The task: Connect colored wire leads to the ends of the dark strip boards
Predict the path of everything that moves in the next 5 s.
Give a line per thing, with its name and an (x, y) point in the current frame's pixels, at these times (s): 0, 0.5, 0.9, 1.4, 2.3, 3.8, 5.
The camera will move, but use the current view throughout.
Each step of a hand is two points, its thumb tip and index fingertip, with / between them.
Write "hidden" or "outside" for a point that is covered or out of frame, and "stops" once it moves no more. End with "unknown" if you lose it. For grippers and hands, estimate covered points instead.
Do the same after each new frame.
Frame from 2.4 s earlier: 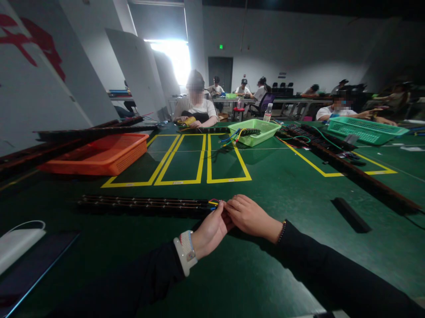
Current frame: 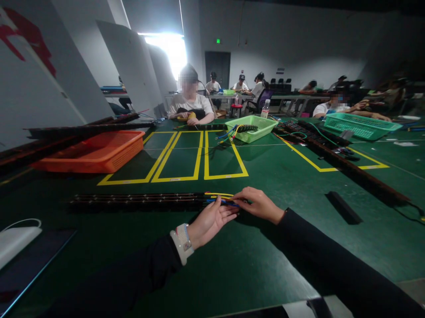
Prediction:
left hand: (223, 198)/(232, 200) (223, 198)/(229, 206) (221, 198)/(228, 205) (223, 199)/(229, 202) (230, 205)/(234, 212) (222, 197)/(226, 201) (221, 194)/(233, 200)
right hand: (237, 202)/(232, 200) (234, 206)/(228, 203) (234, 225)/(225, 214) (234, 203)/(228, 200) (230, 203)/(227, 190) (230, 211)/(222, 204) (236, 193)/(233, 191)

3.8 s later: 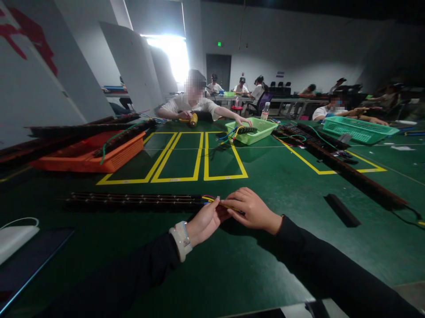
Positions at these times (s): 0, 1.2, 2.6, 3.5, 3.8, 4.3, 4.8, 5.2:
left hand: (222, 198)/(226, 202) (220, 195)/(232, 201) (221, 196)/(231, 203) (224, 199)/(231, 206) (223, 199)/(226, 205) (223, 198)/(226, 204) (225, 199)/(230, 209) (228, 203)/(231, 212)
right hand: (229, 212)/(222, 205) (235, 194)/(232, 192) (235, 211)/(228, 206) (236, 195)/(232, 194) (234, 200)/(230, 199) (231, 225)/(223, 211) (234, 202)/(229, 200) (235, 203)/(228, 207)

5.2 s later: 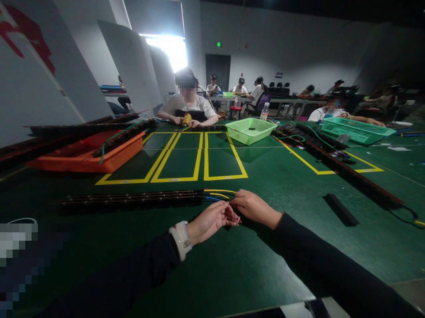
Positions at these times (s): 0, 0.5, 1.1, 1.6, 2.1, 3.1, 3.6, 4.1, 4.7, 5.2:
left hand: (229, 203)/(232, 211) (229, 204)/(231, 210) (225, 200)/(232, 205) (225, 199)/(227, 200) (225, 198)/(226, 197) (224, 198)/(230, 196) (224, 197)/(229, 199) (225, 197)/(232, 202) stops
right hand: (235, 203)/(229, 207) (228, 202)/(226, 189) (228, 198)/(228, 198) (228, 198)/(229, 199) (230, 200)/(225, 197) (230, 212)/(231, 207) (235, 196)/(233, 196) (235, 192)/(235, 192) (235, 222)/(229, 212) (236, 197)/(233, 196)

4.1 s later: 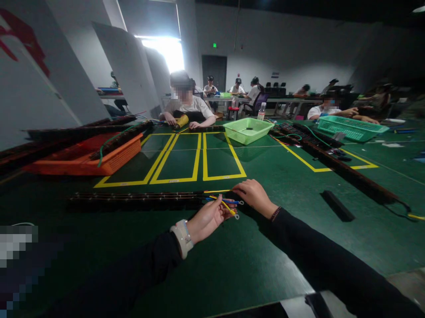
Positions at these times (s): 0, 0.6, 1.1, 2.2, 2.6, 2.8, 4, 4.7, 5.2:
right hand: (234, 191)/(234, 191) (235, 220)/(228, 211) (235, 196)/(232, 195) (232, 213)/(225, 206) (234, 199)/(230, 197) (234, 200)/(229, 201) (227, 195)/(228, 195) (230, 196)/(228, 194) (229, 202)/(227, 201)

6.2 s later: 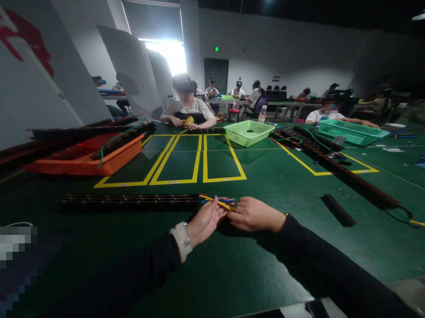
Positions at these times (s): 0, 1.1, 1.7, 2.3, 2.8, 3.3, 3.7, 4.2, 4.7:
left hand: (221, 198)/(225, 198) (218, 196)/(224, 198) (217, 194)/(223, 198) (218, 196)/(223, 202) (218, 198)/(222, 202) (219, 197)/(222, 201) (224, 199)/(230, 205) (228, 203)/(227, 211) (239, 219)/(227, 229)
right hand: (233, 223)/(232, 219) (237, 198)/(228, 191) (231, 218)/(223, 207) (234, 197)/(227, 194) (232, 203)/(225, 201) (229, 217)/(220, 208) (233, 202)/(226, 200) (233, 209)/(231, 214) (213, 201)/(211, 186)

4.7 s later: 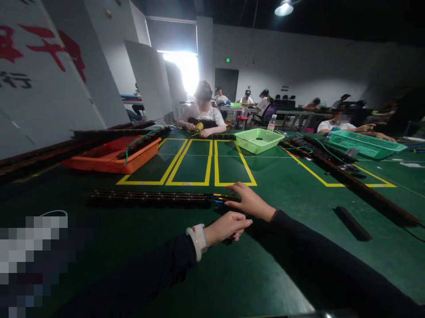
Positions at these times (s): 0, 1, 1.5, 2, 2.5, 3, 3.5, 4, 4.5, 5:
dark strip board with colored wire leads: (157, 199) (253, 138) (262, 141) (260, 141) stops
dark strip board with green wire lead: (141, 144) (141, 144) (141, 144) (141, 144) (141, 144) (141, 144) (143, 142) (144, 140) (141, 136) (164, 177)
left hand: (254, 222)/(242, 231) (256, 231)/(244, 239) (255, 230)/(243, 238) (254, 230)/(244, 238) (251, 218)/(244, 229) (178, 155)/(176, 157) unknown
right hand: (227, 204)/(225, 190) (275, 147)/(282, 139) (273, 147)/(287, 145) unknown

